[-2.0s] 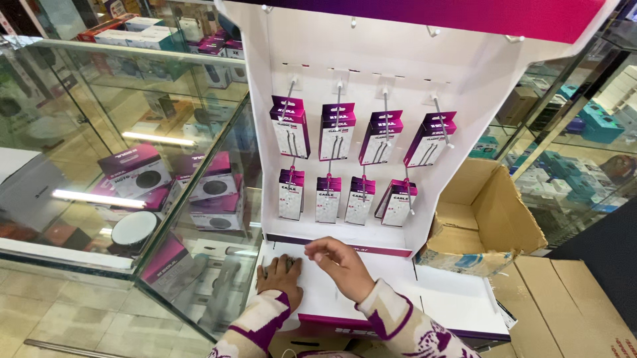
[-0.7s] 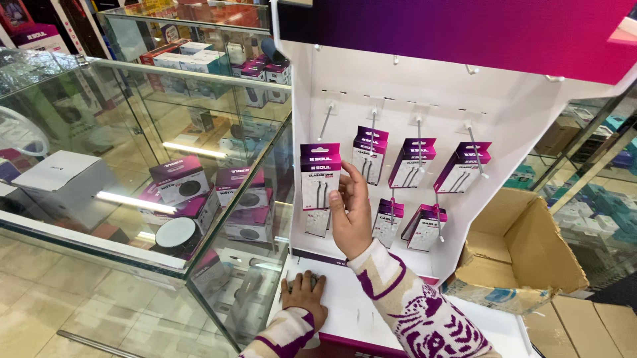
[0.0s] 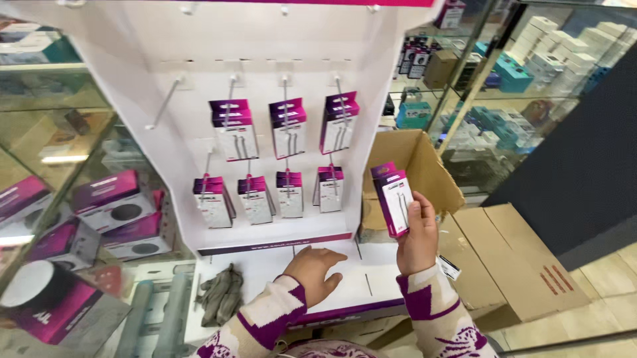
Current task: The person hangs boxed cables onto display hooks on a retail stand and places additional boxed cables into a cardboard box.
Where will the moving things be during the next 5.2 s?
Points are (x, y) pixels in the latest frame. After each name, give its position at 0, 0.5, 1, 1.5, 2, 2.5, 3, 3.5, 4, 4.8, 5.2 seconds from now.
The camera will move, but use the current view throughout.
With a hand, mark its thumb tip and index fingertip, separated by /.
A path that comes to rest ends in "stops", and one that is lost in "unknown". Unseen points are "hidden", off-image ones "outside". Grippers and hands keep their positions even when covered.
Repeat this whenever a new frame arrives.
magenta and white Classic USB cable box: (394, 201) (395, 197) (364, 194) (368, 203) (368, 203) (368, 203) (368, 203) (368, 203) (368, 203) hidden hidden
magenta and white Classic USB cable box: (235, 129) (235, 129) (235, 129) (235, 129) (235, 129) (224, 137) (228, 168) (271, 179) (411, 197) (365, 194) (369, 192)
left hand: (338, 275)/(345, 258) (374, 244)/(379, 213) (372, 242)/(380, 217) (357, 251)/(370, 232) (269, 265)/(285, 259) (230, 274)/(248, 269) (217, 274)/(235, 269) (247, 263)/(266, 261) (346, 248)/(359, 239) (372, 239)/(378, 212) (366, 233)/(373, 205)
right hand: (416, 203)/(412, 195) (395, 204)/(403, 182) (366, 205)/(371, 192) (377, 187)/(375, 173) (265, 202)/(265, 166) (230, 162)/(248, 128) (239, 190)/(241, 166) (284, 196)/(278, 182) (432, 206)/(427, 191) (378, 203)/(375, 199) (377, 188)/(375, 175)

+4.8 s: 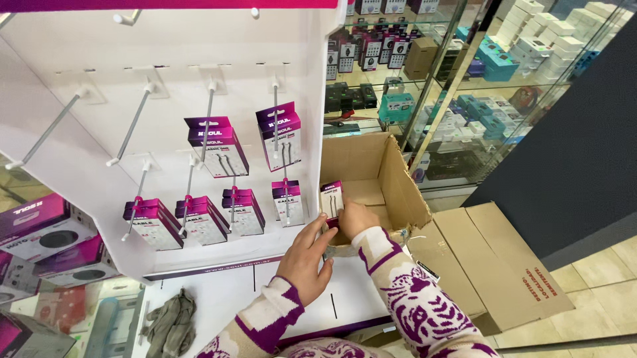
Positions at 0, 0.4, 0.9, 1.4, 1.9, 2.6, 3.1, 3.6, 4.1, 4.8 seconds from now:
magenta and white Classic USB cable box: (217, 147) (217, 147) (217, 147) (213, 176) (198, 204) (352, 206) (334, 200) stops
left hand: (328, 260)/(335, 230) (318, 256)/(325, 225) (225, 193)/(175, 163) (187, 188)/(187, 167) (155, 218)/(167, 190) (322, 243)/(323, 218) (318, 244)/(330, 235) (304, 223)/(313, 221) (285, 174)/(245, 138) (284, 161)/(272, 136)
right hand: (344, 212)/(343, 208) (339, 199)/(338, 184) (278, 238)/(264, 226) (262, 246)/(251, 230) (260, 248)/(251, 234) (363, 230)/(372, 205) (344, 205)/(348, 199) (340, 213)/(335, 194) (308, 241)/(297, 232) (296, 259)/(284, 256)

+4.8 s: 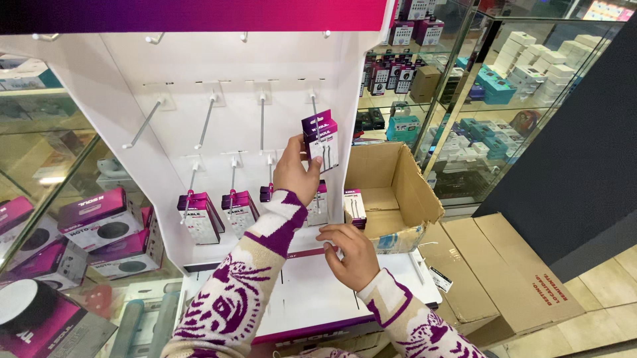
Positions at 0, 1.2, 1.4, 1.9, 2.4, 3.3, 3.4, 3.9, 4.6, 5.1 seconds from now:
magenta and white Classic USB cable box: (321, 142) (385, 192) (381, 194) (372, 202) (376, 201) (376, 201) (376, 201) (376, 201) (376, 201) hidden
white and magenta micro USB cable box: (317, 204) (317, 204) (317, 204) (317, 204) (317, 204) (312, 235) (314, 238) (326, 253) (359, 225) (372, 202)
left hand: (318, 159)/(309, 139) (369, 224)/(373, 203) (365, 233)/(367, 221) (366, 229)/(366, 223) (305, 196)/(313, 185) (309, 218)/(310, 212) (311, 218)/(313, 214) (314, 218)/(317, 215) (348, 225)/(337, 195) (354, 236)/(357, 231)
right hand: (327, 244)/(318, 241) (380, 206)/(394, 184) (371, 209)/(381, 189) (366, 212)/(367, 209) (365, 209)/(359, 202) (345, 239)/(336, 233) (338, 243)/(332, 228) (337, 252)/(339, 226) (351, 247)/(366, 207) (368, 215)/(369, 203)

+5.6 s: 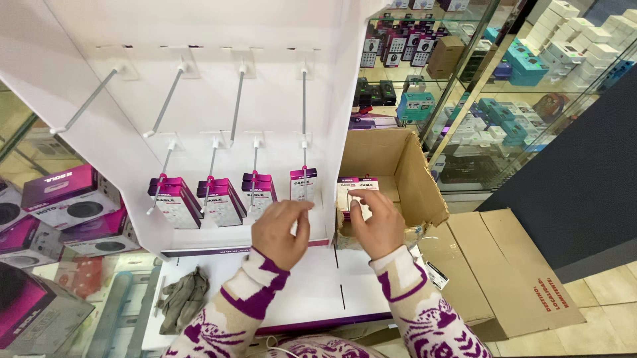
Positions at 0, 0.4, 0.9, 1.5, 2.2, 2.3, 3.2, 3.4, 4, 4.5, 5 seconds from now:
white and magenta micro USB cable box: (303, 186) (307, 186) (303, 213) (333, 232) (369, 191) (369, 192) (366, 197) stops
white and magenta micro USB cable box: (259, 196) (259, 196) (259, 196) (259, 196) (259, 196) (259, 196) (259, 196) (251, 200) (254, 250) (330, 244) (385, 194)
left hand: (302, 216)/(315, 206) (291, 185)/(292, 175) (296, 204)/(292, 206) (327, 218)/(322, 211) (341, 234)/(347, 222) (340, 235)/(347, 223) (208, 257)/(216, 251) (198, 261)/(206, 256) (220, 258)/(224, 242) (316, 258)/(304, 252) (344, 235)/(350, 222)
right hand: (356, 204)/(350, 195) (316, 234)/(305, 213) (312, 244)/(302, 226) (315, 262)/(338, 232) (375, 205)/(369, 184) (373, 205)/(368, 185) (261, 217)/(271, 189) (254, 206)/(268, 184) (259, 231)/(258, 223) (328, 258)/(352, 229) (386, 202)/(390, 193)

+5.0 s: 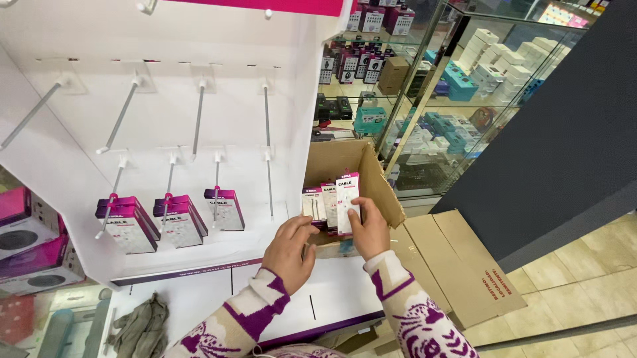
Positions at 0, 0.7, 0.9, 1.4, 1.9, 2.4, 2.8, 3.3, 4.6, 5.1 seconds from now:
white and magenta micro USB cable box: (347, 204) (332, 195) (331, 202) (331, 202) (331, 202) (331, 202) (331, 202) (331, 202) hidden hidden
white and magenta micro USB cable box: (225, 210) (225, 210) (225, 210) (225, 210) (215, 214) (215, 265) (247, 263) (354, 219) (333, 203) (333, 203)
left hand: (311, 247)/(316, 234) (278, 253)/(288, 238) (235, 261)/(246, 250) (154, 287)/(169, 277) (144, 295)/(156, 282) (171, 290)/(176, 271) (236, 282)/(216, 240) (346, 229)/(337, 197) (342, 246)/(336, 248) (188, 282)/(186, 287)
right hand: (349, 212)/(353, 203) (329, 206)/(328, 194) (308, 228)/(305, 229) (204, 251)/(212, 214) (211, 212)/(227, 190) (213, 256)/(212, 249) (248, 260)/(249, 238) (391, 232)/(392, 215) (364, 233)/(350, 229) (192, 247)/(193, 229)

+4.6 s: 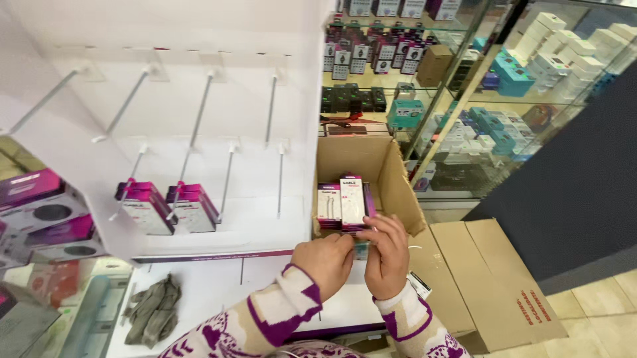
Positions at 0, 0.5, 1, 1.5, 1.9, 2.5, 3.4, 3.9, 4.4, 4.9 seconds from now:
white and magenta micro USB cable box: (192, 209) (192, 209) (182, 232) (208, 253) (356, 234) (378, 180) (373, 203) stops
white and magenta micro USB cable box: hidden hidden (201, 202) (201, 202) (201, 202) (201, 202) (201, 202) (201, 202) (194, 209) (177, 255)
left hand: (352, 251)/(346, 251) (191, 272)/(190, 276) (146, 280)/(149, 282) (195, 264)/(169, 275) (297, 260)/(304, 252) (314, 246)/(323, 246) (301, 251)/(310, 250) (167, 272)/(176, 263) (135, 286)/(145, 275) (163, 276)/(144, 245)
right hand: (375, 240)/(359, 234) (201, 236)/(204, 219) (188, 225)/(193, 218) (206, 271)/(227, 229) (351, 249)/(364, 233) (373, 213)/(373, 182) (342, 228)/(334, 230) (219, 269)/(195, 259) (194, 213)/(206, 216) (172, 255)/(174, 247)

